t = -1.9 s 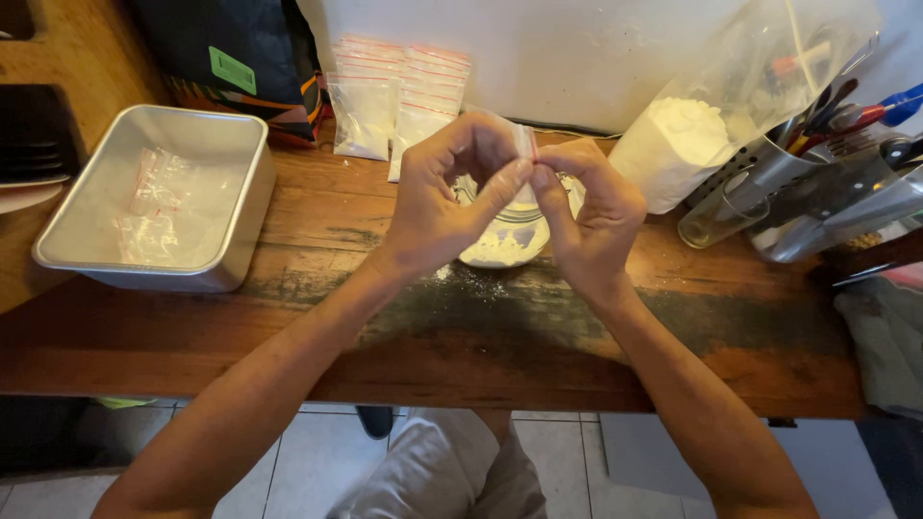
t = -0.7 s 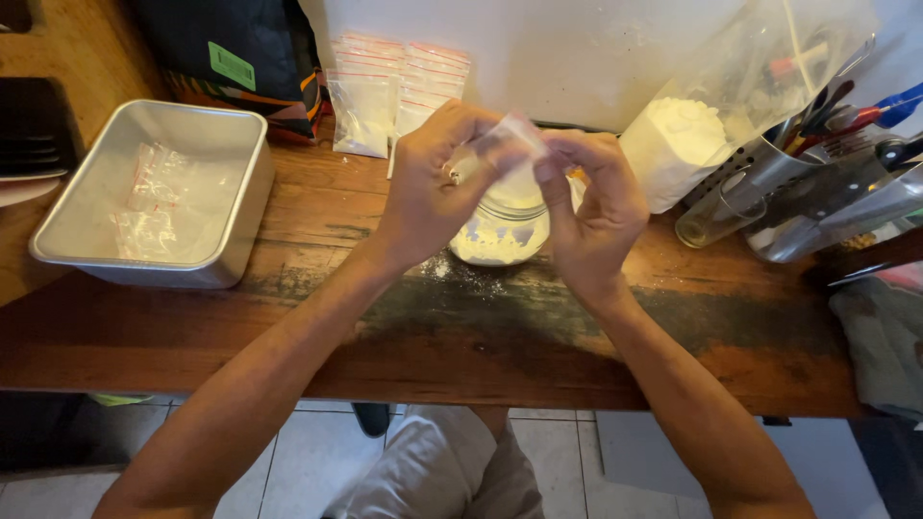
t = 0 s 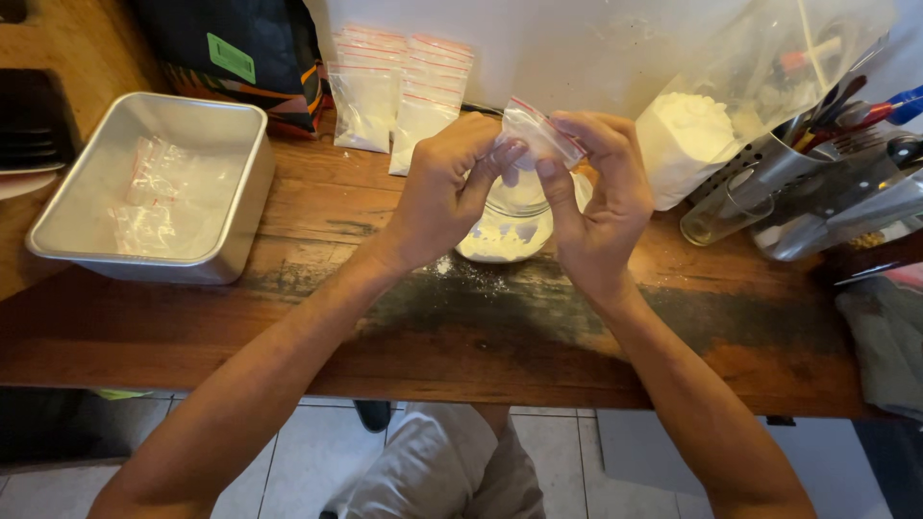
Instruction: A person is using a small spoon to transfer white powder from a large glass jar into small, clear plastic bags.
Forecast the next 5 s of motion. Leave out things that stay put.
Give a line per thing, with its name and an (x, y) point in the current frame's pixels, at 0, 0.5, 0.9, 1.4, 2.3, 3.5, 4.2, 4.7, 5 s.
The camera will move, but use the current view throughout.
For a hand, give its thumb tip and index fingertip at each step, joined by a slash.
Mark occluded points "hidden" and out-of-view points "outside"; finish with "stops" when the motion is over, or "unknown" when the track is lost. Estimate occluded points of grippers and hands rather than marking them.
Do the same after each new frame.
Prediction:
small clear zip bag with red seal: (535, 138) (535, 143) (526, 137) (507, 135) (504, 159) (495, 164) (430, 127) (431, 161) (434, 161)
small metal spoon: hidden hidden hidden hidden hidden hidden (508, 161) (502, 168) (510, 184)
left hand: (518, 144)/(511, 180) (515, 143)/(498, 178) (508, 130)/(509, 175) (520, 155)/(530, 96) (528, 201)/(539, 134) (534, 191)/(534, 138) (464, 137)/(449, 91) (460, 175)/(444, 123) (461, 171)/(445, 123)
right hand: (541, 154)/(564, 118) (527, 160)/(557, 135) (522, 174)/(534, 146) (528, 176)/(533, 174) (529, 177)/(531, 170) (544, 177)/(528, 168) (560, 127)/(555, 121) (533, 141)/(528, 138) (525, 175)/(527, 171)

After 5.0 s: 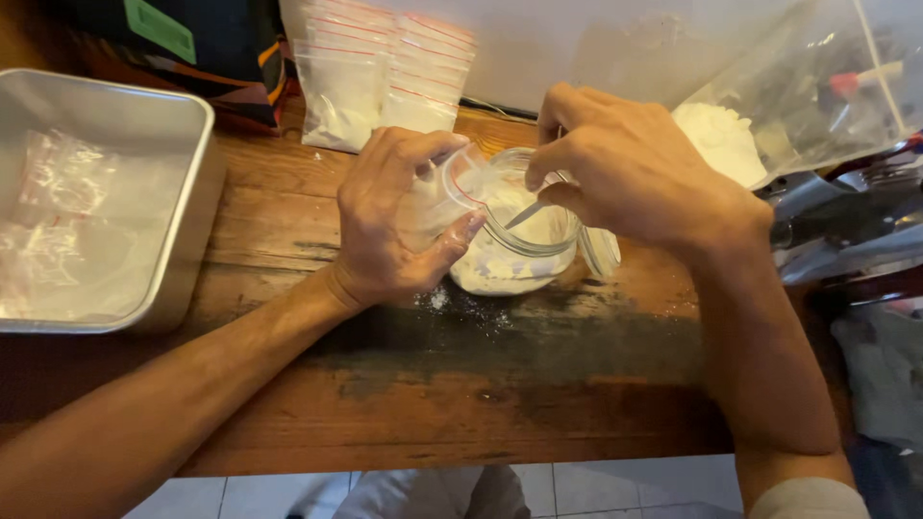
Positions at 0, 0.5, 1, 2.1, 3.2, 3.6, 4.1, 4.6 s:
small clear zip bag with red seal: (444, 195) (445, 202) (444, 203) (436, 219) (446, 212) (443, 212) (438, 212) (425, 191)
small metal spoon: (526, 213) (507, 207) (493, 205) (516, 164) (522, 173) (524, 171) (520, 176) hidden
left hand: (479, 209)/(460, 146) (486, 215)/(467, 152) (481, 221)/(461, 159) (481, 234)/(454, 171) (490, 232)/(459, 165) (487, 233)/(460, 166) (486, 231)/(458, 168) (461, 196)/(438, 148)
right hand: (542, 199)/(543, 194) (517, 188)/(536, 171) (492, 207)/(519, 234) (563, 112)/(538, 148) (564, 127)/(543, 157) (567, 129)/(545, 156) (568, 131)/(543, 158) (503, 218)/(508, 220)

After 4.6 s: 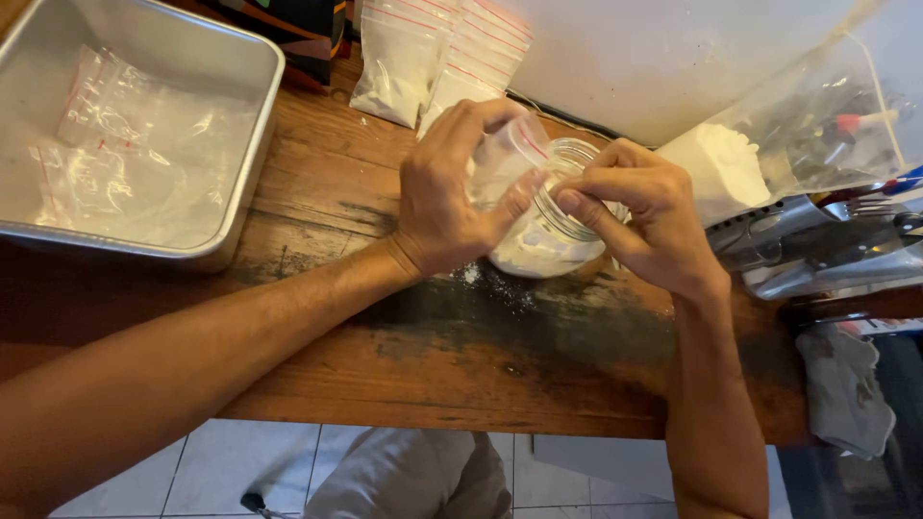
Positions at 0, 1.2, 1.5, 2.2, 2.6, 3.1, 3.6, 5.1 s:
small clear zip bag with red seal: (505, 161) (526, 184) (526, 186) (529, 186) (528, 185) (528, 186) (528, 186) (481, 138)
left hand: (541, 169)/(523, 122) (561, 207)/(546, 147) (562, 210)/(549, 144) (564, 213)/(548, 147) (564, 213)/(548, 144) (564, 213)/(548, 147) (562, 213)/(550, 147) (499, 138)/(497, 112)
right hand: (561, 198)/(563, 202) (659, 121)/(627, 143) (647, 122)/(617, 150) (648, 124)/(616, 149) (645, 123)/(615, 151) (646, 124)/(619, 149) (647, 126)/(618, 149) (674, 122)/(638, 150)

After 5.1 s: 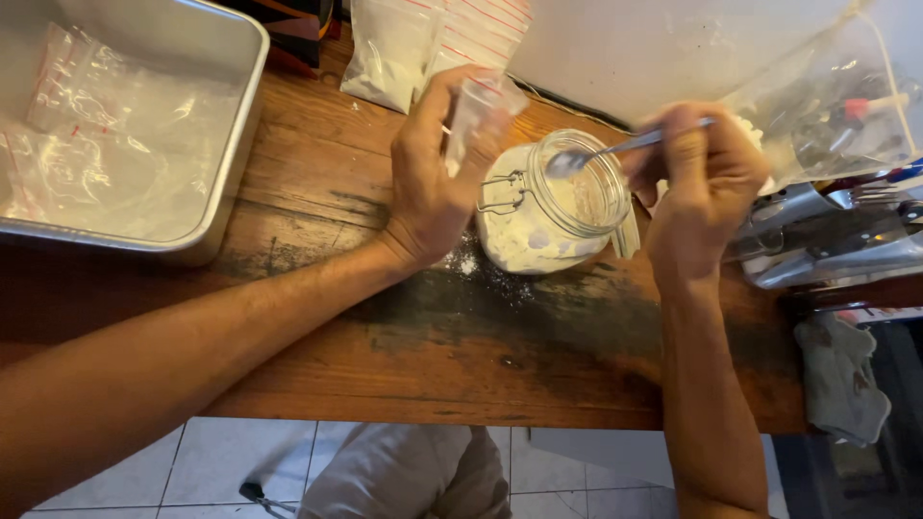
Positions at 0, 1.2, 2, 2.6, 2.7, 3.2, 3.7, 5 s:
small clear zip bag with red seal: (479, 123) (531, 175) stops
small metal spoon: (623, 146) (639, 140) (609, 145) (610, 146) (611, 146) (611, 147) (608, 147) (583, 191)
left hand: (498, 122)/(496, 95) (564, 200)/(548, 135) stops
right hand: (681, 105)/(644, 135) (712, 104)/(672, 130) (656, 112)/(623, 137) (658, 114)/(628, 137) (660, 113)/(629, 136) (661, 114)/(630, 137) (654, 113)/(629, 135) (601, 148)/(586, 168)

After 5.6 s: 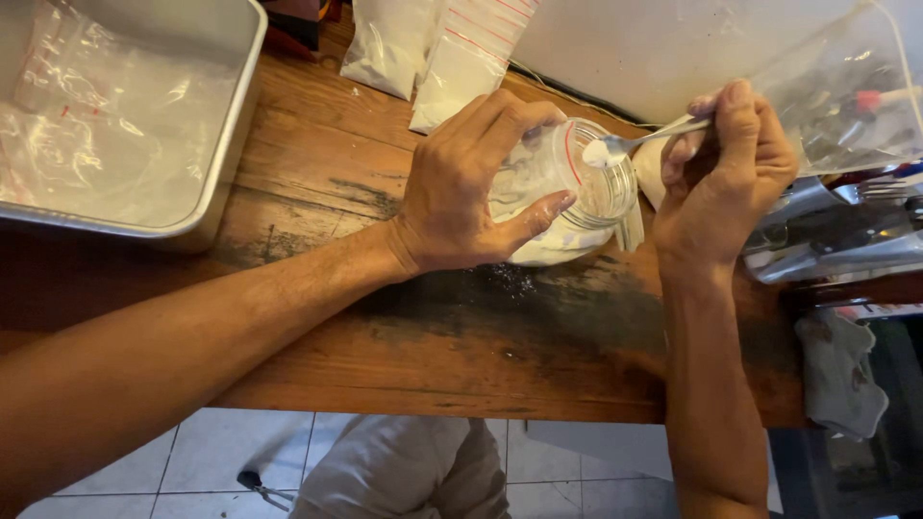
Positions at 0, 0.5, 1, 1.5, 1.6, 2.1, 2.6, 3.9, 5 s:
small metal spoon: (656, 134) (630, 139) stops
right hand: (741, 87)/(705, 124) (693, 99)/(658, 124) (683, 100)/(650, 127) (687, 102)/(654, 124) stops

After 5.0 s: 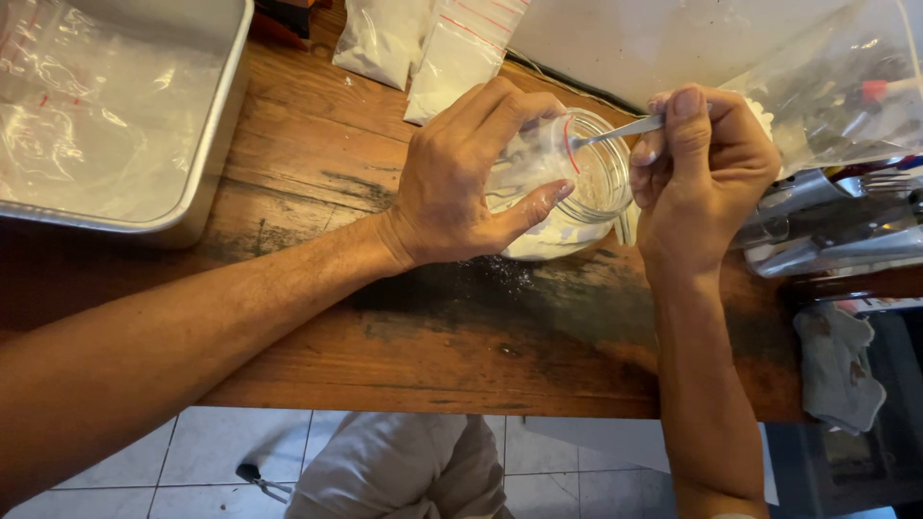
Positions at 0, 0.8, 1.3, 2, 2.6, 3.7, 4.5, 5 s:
small metal spoon: (627, 128) (598, 152) (666, 121) (622, 128) (624, 129) (634, 136) (628, 126) (613, 135)
right hand: (689, 95)/(660, 119) (622, 104)/(605, 139) (748, 78)/(711, 106) (692, 98)/(662, 114) (694, 96)/(663, 112) (692, 84)/(664, 119) (693, 92)/(663, 113) (669, 104)/(643, 124)

